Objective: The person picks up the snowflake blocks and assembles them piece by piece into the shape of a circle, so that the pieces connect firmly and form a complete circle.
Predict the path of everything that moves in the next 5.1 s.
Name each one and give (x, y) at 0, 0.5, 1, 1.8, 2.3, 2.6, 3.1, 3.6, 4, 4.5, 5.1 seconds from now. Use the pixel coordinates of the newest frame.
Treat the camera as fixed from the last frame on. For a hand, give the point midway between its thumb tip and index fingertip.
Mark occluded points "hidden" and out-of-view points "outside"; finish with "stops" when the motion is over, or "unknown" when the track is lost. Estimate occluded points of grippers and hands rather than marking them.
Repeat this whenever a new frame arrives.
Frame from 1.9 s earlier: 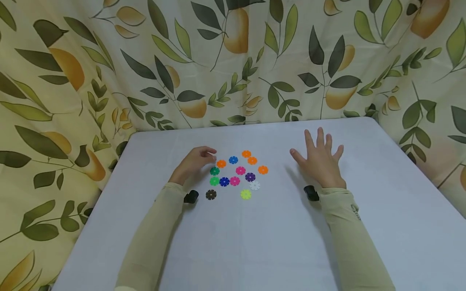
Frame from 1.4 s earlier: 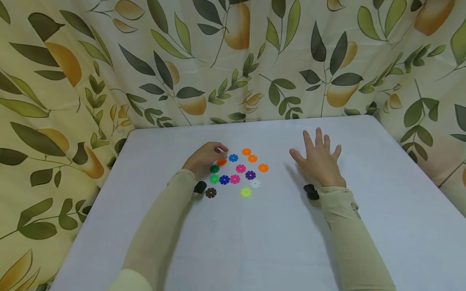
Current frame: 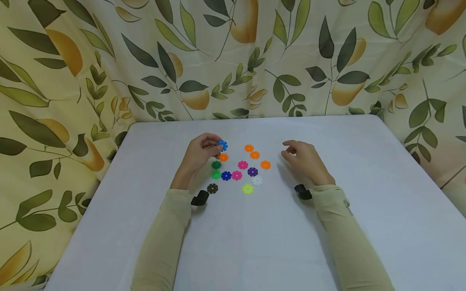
light blue snowflake block: (222, 146) (226, 148) (228, 150) (241, 154) (245, 156) (248, 157) (248, 159) (249, 157) stops
orange snowflake block: (266, 165) (266, 165) (265, 164) (267, 155) (262, 157) (259, 157) stops
left hand: (230, 144) (232, 147) (234, 151) (246, 154) (251, 157) (254, 158) (255, 159) (255, 159) (255, 157) (256, 155) (256, 153)
right hand: (291, 149) (273, 160) (275, 165) (277, 153) (272, 153) (268, 153) (266, 154) (267, 154) (267, 153) stops

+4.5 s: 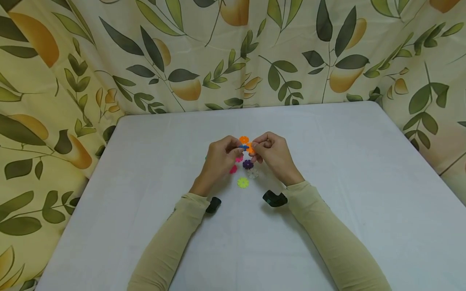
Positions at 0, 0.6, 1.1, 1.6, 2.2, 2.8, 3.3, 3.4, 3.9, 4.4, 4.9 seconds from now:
light blue snowflake block: (243, 147) (245, 148) (239, 155) (236, 158) (230, 153) (229, 154) (232, 157) (232, 157) (235, 157) (241, 149) (237, 146)
orange snowflake block: (251, 149) (252, 147) (247, 150) (244, 153) (237, 149) (236, 149) (240, 152) (240, 152) (244, 154) (248, 147) (245, 147)
left hand: (251, 148) (251, 146) (247, 147) (248, 152) (242, 148) (240, 148) (244, 151) (244, 151) (244, 150) (248, 150) (244, 150)
right hand: (260, 144) (261, 143) (256, 146) (252, 148) (258, 145) (258, 151) (254, 152) (254, 152) (255, 153) (259, 148) (256, 150)

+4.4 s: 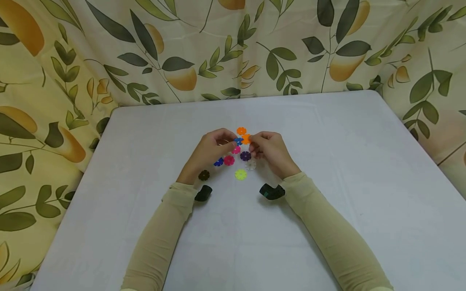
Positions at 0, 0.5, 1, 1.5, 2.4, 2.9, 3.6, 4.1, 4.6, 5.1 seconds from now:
light blue snowflake block: (238, 141) (234, 139) (235, 141) (228, 150) stops
orange snowflake block: (246, 140) (242, 140) (242, 140) (237, 146) (231, 138) (231, 139) (229, 139) (231, 141) (234, 142) (235, 143)
purple snowflake block: (245, 156) (245, 156) (245, 156) (245, 156) (245, 156) (244, 155) (247, 152) (250, 141) (246, 141) (244, 143)
left hand: (246, 142) (242, 142) (242, 142) (240, 142) (235, 139) (235, 140) (233, 139) (237, 139) (239, 141) (240, 141)
right hand: (257, 140) (254, 142) (254, 142) (248, 147) (256, 147) (254, 156) (259, 153) (259, 143) (255, 143) (253, 145)

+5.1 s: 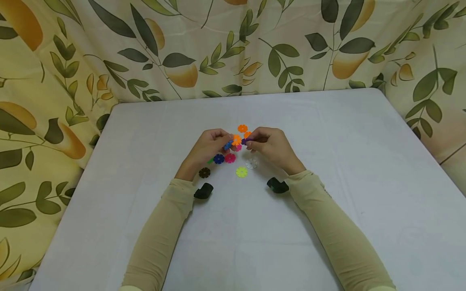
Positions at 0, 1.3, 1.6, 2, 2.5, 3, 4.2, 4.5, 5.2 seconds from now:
purple snowflake block: (245, 141) (248, 141) (247, 141) (246, 139) (243, 140) (242, 139) (234, 131) (234, 132) (238, 138)
white snowflake block: (251, 163) (251, 163) (251, 163) (251, 163) (251, 163) (251, 163) (251, 163) (250, 163) (254, 144)
right hand: (254, 143) (256, 144) (254, 144) (253, 141) (252, 141) (253, 139) (257, 161) (259, 161) (263, 142)

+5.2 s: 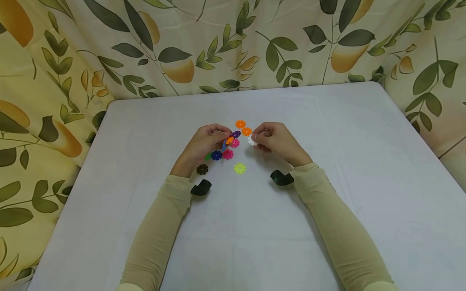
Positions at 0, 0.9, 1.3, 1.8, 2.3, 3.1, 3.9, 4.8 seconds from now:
light blue snowflake block: (224, 147) (226, 150) (227, 150) (227, 150) (227, 147) hidden (230, 148) (227, 157)
white snowflake block: (252, 141) (249, 139) (248, 137) (248, 136) (249, 134) (247, 134) (247, 133) (241, 134)
left hand: (239, 133) (243, 137) (243, 137) (243, 136) (247, 133) (250, 136) (242, 128) (243, 136)
right hand: (261, 139) (257, 137) (258, 134) (258, 133) (258, 131) (257, 130) (255, 129) (253, 131)

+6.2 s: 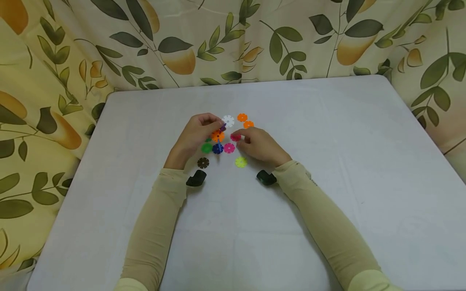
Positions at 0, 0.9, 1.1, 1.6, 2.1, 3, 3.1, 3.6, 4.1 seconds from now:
light blue snowflake block: (219, 146) (224, 148) (229, 150) (231, 155) (232, 154) (227, 151) (226, 151) (226, 149) (229, 138)
orange snowflake block: (218, 136) (221, 140) (225, 141) (229, 145) (229, 144) (228, 143) (227, 142) (227, 140) (233, 130)
purple snowflake block: (222, 128) (225, 131) (229, 133) (234, 136) (234, 137) (234, 135) (234, 134) (233, 131) (237, 123)
white snowflake block: (229, 120) (228, 123) (231, 125) (239, 129) (240, 129) (241, 129) (241, 129) (240, 125) (243, 116)
pink snowflake block: (236, 137) (250, 139) (254, 131) (253, 126) (251, 126) (249, 126) (249, 125) (248, 122) (254, 116)
left hand: (231, 124) (232, 127) (235, 127) (244, 131) (244, 131) (246, 129) (247, 129) (245, 125) (243, 121)
right hand: (243, 140) (258, 139) (261, 134) (259, 130) (257, 130) (254, 130) (254, 131) (254, 127) (260, 120)

